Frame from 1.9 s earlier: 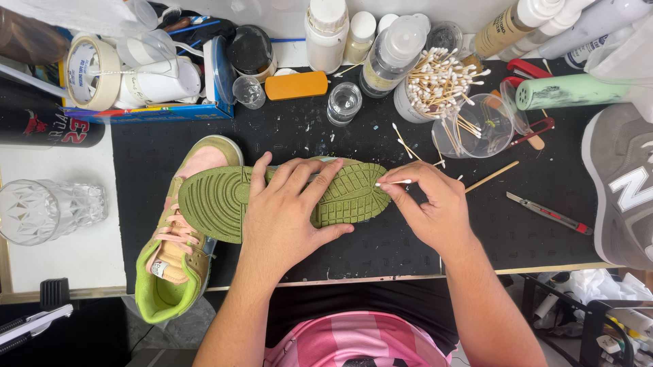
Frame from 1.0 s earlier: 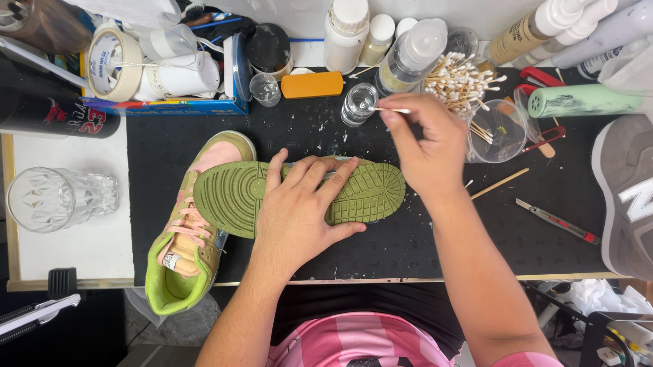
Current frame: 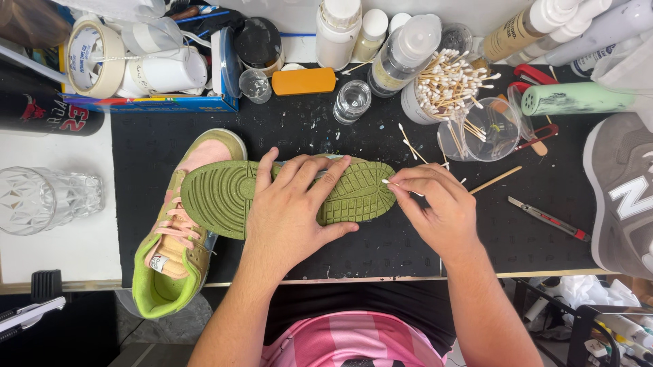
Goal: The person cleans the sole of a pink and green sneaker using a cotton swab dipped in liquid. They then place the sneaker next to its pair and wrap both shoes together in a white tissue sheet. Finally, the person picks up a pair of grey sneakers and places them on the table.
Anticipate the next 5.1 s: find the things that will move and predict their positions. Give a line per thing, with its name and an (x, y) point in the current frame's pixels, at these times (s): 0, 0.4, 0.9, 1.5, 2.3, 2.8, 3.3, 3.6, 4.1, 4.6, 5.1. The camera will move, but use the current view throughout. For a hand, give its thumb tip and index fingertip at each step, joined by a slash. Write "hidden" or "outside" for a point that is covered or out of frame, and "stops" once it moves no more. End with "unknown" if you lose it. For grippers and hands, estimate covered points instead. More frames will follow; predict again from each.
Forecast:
cotton swab: (403, 187) (403, 183) (403, 181) (404, 177) (419, 174) (400, 178) (365, 93) (406, 113) (407, 189) (403, 190) (397, 200)
right hand: (391, 186)/(403, 185) (388, 186)/(395, 178) (390, 185)/(396, 178) (392, 180)/(398, 175) (408, 178)/(415, 169) (390, 181)/(392, 175) (359, 95)/(361, 89) (407, 115)/(406, 107) (398, 191)/(404, 184) (393, 188)/(404, 184) (385, 194)/(394, 193)

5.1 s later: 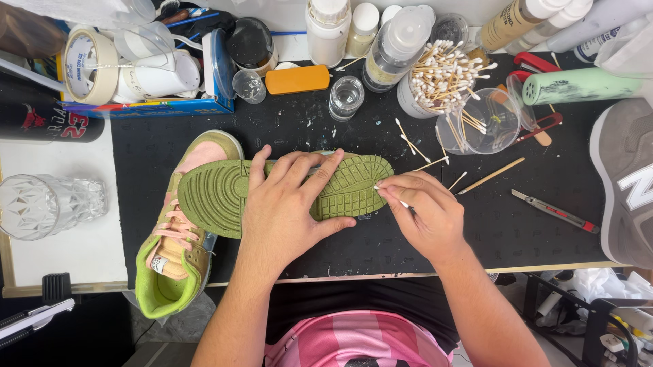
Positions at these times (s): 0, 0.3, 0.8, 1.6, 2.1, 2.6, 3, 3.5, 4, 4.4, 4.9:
pink and green sneaker: (286, 191) (286, 191) (284, 191) (282, 191) (281, 191) (281, 191) (282, 192) (287, 204) (282, 208) (279, 200) (295, 193)
cotton swab: (393, 197) (398, 194) (389, 183) (376, 189) (385, 181) (360, 193) (358, 194) (369, 199) (412, 220) (401, 207) (380, 85)
left hand: (354, 228)/(340, 151) (354, 229)/(342, 153) (351, 229)/(341, 152) (350, 228)/(339, 151) (350, 229)/(339, 150) (349, 227)/(340, 151) (350, 228)/(329, 147) (290, 246)/(256, 167) (271, 246)/(225, 171) (257, 230)/(223, 157) (291, 199)/(289, 157)
right hand: (381, 191)/(390, 190) (388, 194)/(397, 190) (379, 184)/(386, 180) (368, 191)/(372, 187) (378, 184)/(380, 180) (355, 198)/(358, 191) (354, 200)/(356, 192) (365, 202)/(367, 198) (408, 223)/(412, 218) (398, 210)/(399, 204) (378, 89)/(383, 84)

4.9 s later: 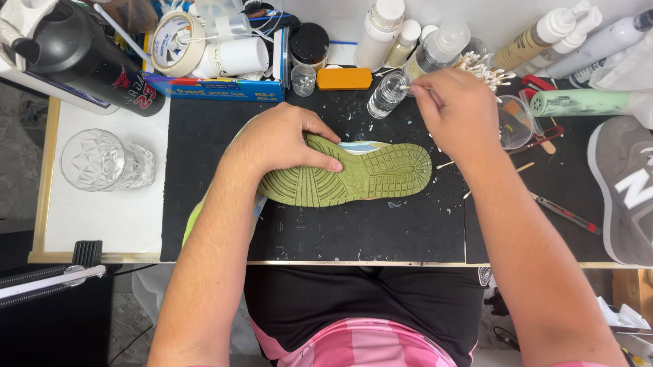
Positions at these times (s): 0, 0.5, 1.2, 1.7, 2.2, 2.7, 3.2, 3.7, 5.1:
cotton swab: (416, 88) (410, 91) (375, 191) (363, 191) (368, 196) (359, 193) (354, 175) (353, 174) (353, 165)
left hand: (338, 173)/(335, 142) (335, 172)/(330, 145) (348, 166)/(323, 147) (349, 164)/(324, 148) (348, 165)/(322, 148) (347, 165)/(323, 149) (345, 148)/(324, 150) stops
right hand: (415, 91)/(419, 88) (414, 98)/(419, 96) (373, 198)/(372, 190) (360, 198)/(360, 189) (365, 199)/(366, 192) (357, 197)/(358, 191) (354, 179)/(355, 174) (350, 178)/(346, 170) (347, 167)/(348, 160)

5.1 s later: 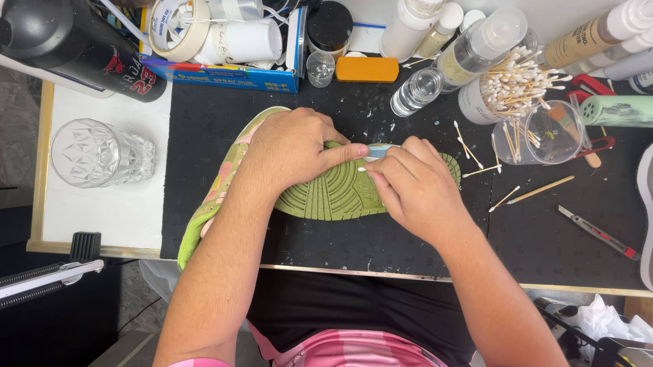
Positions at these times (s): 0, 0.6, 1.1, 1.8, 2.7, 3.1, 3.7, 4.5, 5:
cotton swab: (377, 173) (387, 180) (387, 187) (400, 207) (386, 208) (372, 196) (380, 175) (382, 181) (382, 184)
right hand: (370, 175)/(372, 167) (382, 183)/(382, 177) (381, 190)/(384, 185) (394, 207)/(399, 205) (379, 209)/(389, 210) (363, 197)/(374, 199) (375, 178)/(381, 175) (377, 185)/(385, 181) (377, 188)/(388, 187)

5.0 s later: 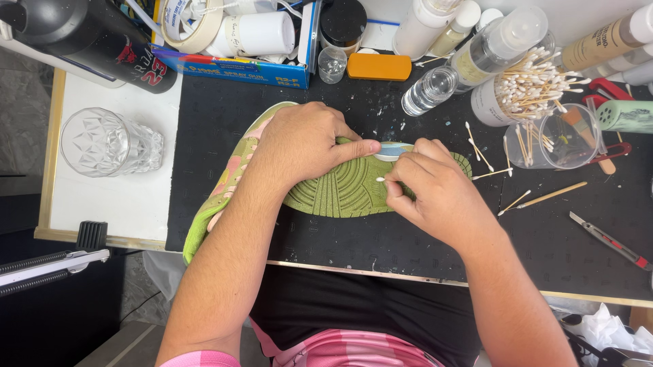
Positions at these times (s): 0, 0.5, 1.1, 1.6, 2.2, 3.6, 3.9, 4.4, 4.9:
cotton swab: (395, 181) (398, 183) (400, 195) (443, 199) (442, 231) hidden hidden hidden hidden
left hand: (378, 153)/(354, 146) (379, 152)/(354, 145) (379, 153)/(354, 144) (378, 153)/(355, 146) (375, 151)/(354, 144) (292, 155)/(296, 120) (288, 152)/(294, 123) (287, 146)/(295, 121) (304, 194)/(303, 128)
right hand: (390, 185)/(401, 184) (393, 186)/(403, 187) (396, 196)/(402, 194) (434, 195)/(440, 194) (435, 229)/(440, 229) (432, 200)/(481, 162) (433, 199)/(482, 158) (435, 199)/(484, 160) (436, 199)/(487, 163)

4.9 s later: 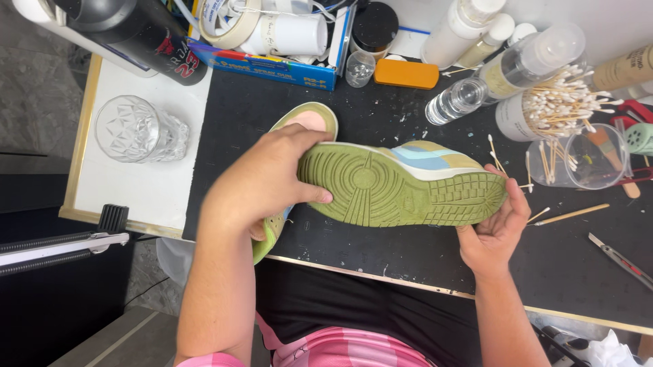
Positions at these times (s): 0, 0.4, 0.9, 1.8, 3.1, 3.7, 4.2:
pink and green sneaker: (401, 185) (425, 194) (427, 200) (440, 204) (418, 209) stops
left hand: (326, 200)/(330, 135) (330, 212)/(355, 173) (341, 217)/(351, 194) (386, 253)/(346, 180) (396, 248)/(390, 182) (377, 249)/(366, 177) (374, 266)/(368, 202)
right hand: (454, 213)/(511, 181) (492, 238)/(537, 178) (503, 236)/(534, 180) (549, 232)/(539, 178) (436, 241)/(463, 214) (445, 232)/(461, 215) (450, 225)/(463, 210)

